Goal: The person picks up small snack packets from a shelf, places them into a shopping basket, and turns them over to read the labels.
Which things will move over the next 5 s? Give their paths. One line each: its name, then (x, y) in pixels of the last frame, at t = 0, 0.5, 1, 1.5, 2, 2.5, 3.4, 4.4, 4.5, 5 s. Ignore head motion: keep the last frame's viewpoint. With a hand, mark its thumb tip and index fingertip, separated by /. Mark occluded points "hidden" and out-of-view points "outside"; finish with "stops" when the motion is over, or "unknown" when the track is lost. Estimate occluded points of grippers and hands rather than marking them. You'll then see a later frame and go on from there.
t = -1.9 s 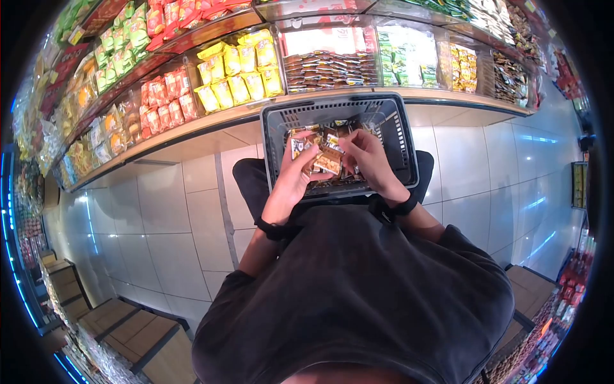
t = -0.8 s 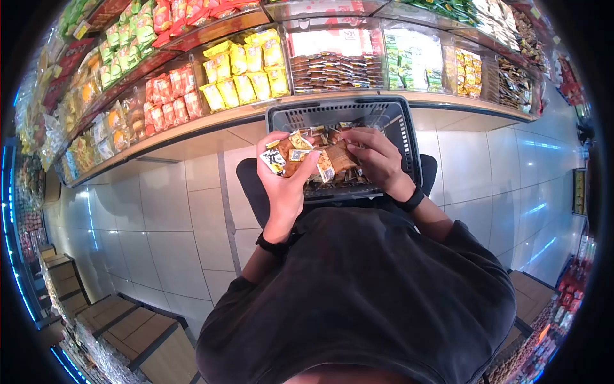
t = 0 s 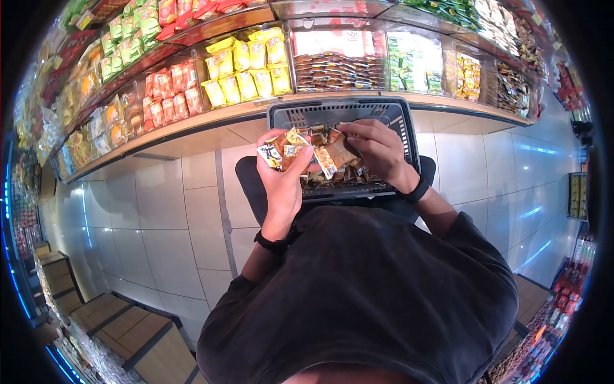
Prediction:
bunch of brown snack packets: (283, 151) (279, 160) (261, 205) (254, 214) (253, 218) (258, 211) (322, 242) (319, 271) (325, 269) (323, 265)
brown snack packet: (335, 156) (335, 158) (333, 186) (325, 194) (329, 196) (334, 191) (365, 204) (382, 213) (382, 209) (380, 215)
left hand: (308, 148)/(285, 130) (310, 157)/(279, 136) (304, 202)/(243, 182) (298, 211)/(234, 193) (296, 214)/(230, 194) (299, 209)/(234, 187) (341, 267)/(332, 220) (305, 250)/(336, 262) (308, 257)/(340, 250) (339, 283)/(326, 247)
right hand: (352, 143)/(353, 141) (349, 144)/(347, 139) (339, 155)/(347, 152) (334, 170)/(340, 165) (339, 165)/(348, 163) (345, 168)/(352, 161) (354, 177)/(354, 174) (355, 211)/(353, 203) (358, 213)/(349, 201) (355, 220)/(347, 207)

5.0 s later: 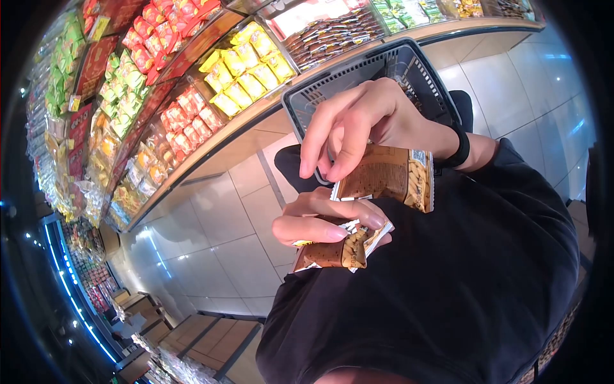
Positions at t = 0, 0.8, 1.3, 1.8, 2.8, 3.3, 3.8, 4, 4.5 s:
bunch of brown snack packets: (338, 248) (340, 257) (341, 260) (341, 260) (317, 141) (323, 235) (322, 244) stops
brown snack packet: (386, 177) (389, 200) (392, 205) (393, 208) (360, 142) (372, 175) (375, 184) stops
left hand: (365, 263)/(332, 228) (388, 255)/(330, 240) (389, 255)/(330, 243) (390, 254)/(333, 241) (343, 146)/(313, 122) (352, 256)/(311, 220) (355, 267)/(317, 231) (354, 269)/(318, 234) (351, 270)/(314, 236)
right hand: (355, 191)/(343, 179) (356, 196)/(354, 196) (359, 194)/(353, 200) (362, 199)/(356, 202) (371, 140)/(367, 133) (365, 140)/(349, 157) (363, 148)/(351, 167) (363, 150)/(351, 169) (348, 168)/(349, 181)

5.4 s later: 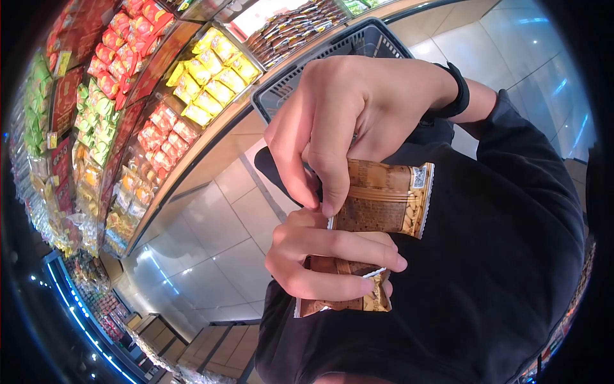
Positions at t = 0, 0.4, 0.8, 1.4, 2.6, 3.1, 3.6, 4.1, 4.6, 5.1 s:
bunch of brown snack packets: (345, 288) (348, 294) (339, 298) (257, 134) (273, 116) (273, 111) (279, 108) (269, 109) (258, 110) (284, 108)
brown snack packet: (379, 198) (389, 201) (406, 200) (316, 137) (289, 4) (286, 12) hidden hidden hidden hidden
left hand: (364, 286)/(364, 284) (389, 289)/(364, 289) (389, 292)/(353, 295) (277, 122)/(253, 111) (284, 102)/(270, 102) (279, 104)/(270, 98) (289, 94)/(279, 88) (289, 95)/(266, 95) (280, 92)/(259, 96) (303, 98)/(285, 93)
right hand: (337, 190)/(341, 212) (342, 187)/(346, 217) (351, 187)/(361, 217) (352, 162)/(357, 148) (290, 2)/(287, 2) (286, 9)/(279, 9) (310, 98)/(306, 88) (327, 94)/(324, 96) (325, 127)/(324, 127) (315, 105)/(316, 85)

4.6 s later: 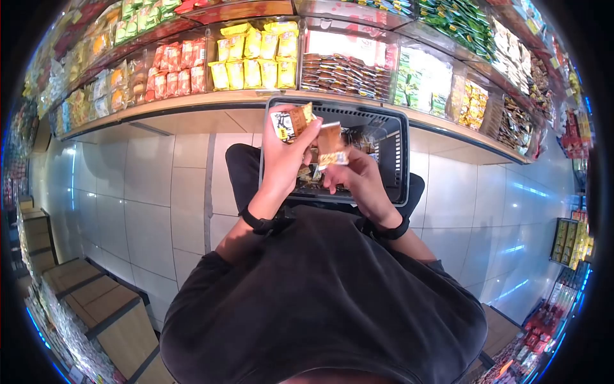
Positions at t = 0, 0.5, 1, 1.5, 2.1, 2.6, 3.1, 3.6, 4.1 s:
bunch of brown snack packets: (292, 121) (307, 134) (286, 128) (295, 133) (299, 129) (310, 127) (313, 125) (304, 123) (305, 126)
brown snack packet: (331, 145) (329, 143) (366, 71) (368, 62) hidden hidden hidden hidden hidden
brown snack packet: hidden hidden hidden hidden (325, 130) (334, 143) (334, 161) (343, 118) (333, 127)
left hand: (320, 124)/(300, 112) (328, 140)/(315, 124) (298, 123)/(293, 120) (282, 120)/(294, 123) (310, 124)/(311, 119) (326, 123)/(321, 117) (337, 134)/(327, 120) (339, 131)/(319, 112) (326, 137)/(316, 118)
right hand: (327, 171)/(326, 171) (336, 153)/(347, 141) (376, 72)/(381, 75) (374, 65)/(369, 59) (328, 139)/(331, 132) (346, 161)/(348, 156) (338, 179)/(345, 185) (351, 137)/(359, 146) (333, 137)/(330, 122)

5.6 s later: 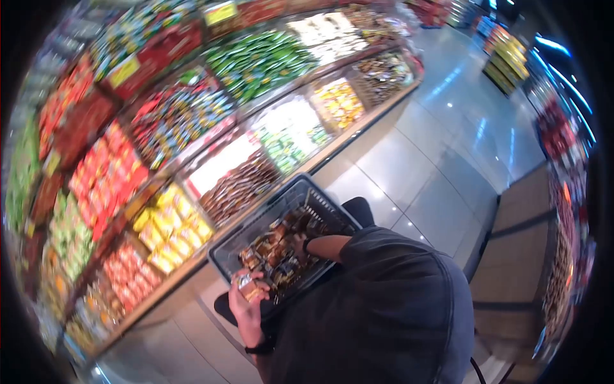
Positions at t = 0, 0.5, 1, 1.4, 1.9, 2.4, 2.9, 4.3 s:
bunch of brown snack packets: (249, 287) (258, 286) (261, 283) (264, 266) (261, 268) (269, 274) (266, 272) (252, 275)
handful of brown snack packets: hidden hidden hidden (273, 242) (286, 233) (273, 256) (278, 253) hidden
left hand: (232, 281)/(246, 273) (241, 277)/(251, 270) (246, 274)/(255, 268) (250, 257)/(257, 256) (248, 258)/(262, 254) (254, 257)/(268, 249) (261, 263)/(258, 252) (262, 273)/(246, 265)
right hand: (306, 252)/(291, 238) (306, 259)/(295, 247) (283, 269)/(275, 262) (279, 250)/(272, 241) (286, 248)/(278, 238) (270, 273)/(255, 254) (278, 269)/(270, 255) (279, 261)/(265, 246)

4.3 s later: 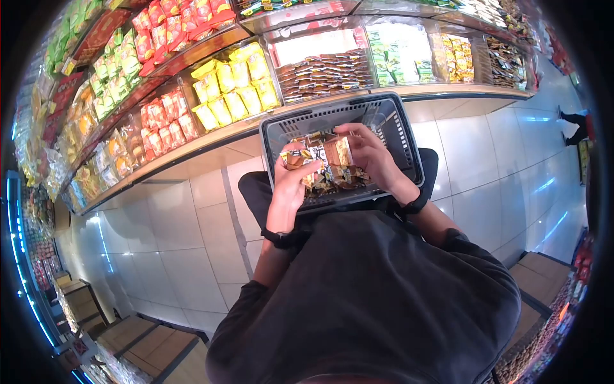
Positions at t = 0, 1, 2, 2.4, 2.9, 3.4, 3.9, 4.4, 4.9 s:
bunch of brown snack packets: (305, 160) (299, 167) (268, 173) (273, 171) (295, 164) (298, 156) (295, 165) (299, 176) (281, 186)
brown snack packet: (336, 152) (335, 146) (286, 65) hidden hidden hidden hidden hidden hidden
brown snack packet: hidden hidden hidden hidden hidden hidden (318, 158) (304, 157) (324, 173)
left hand: (318, 164)/(304, 148) (303, 159)/(302, 150) (273, 162)/(269, 156) (269, 156)/(271, 151) (279, 144)/(292, 145) (311, 154)/(304, 144) (314, 158)/(306, 154) (285, 149)/(298, 150) (318, 197)/(296, 171)
right hand: (345, 159)/(337, 136) (330, 151)/(329, 142) (287, 67)/(281, 62) (279, 73)/(278, 65) (306, 158)/(312, 154) (317, 184)/(317, 174) (326, 146)/(330, 153) (326, 152)/(330, 150) (328, 157)/(331, 147)

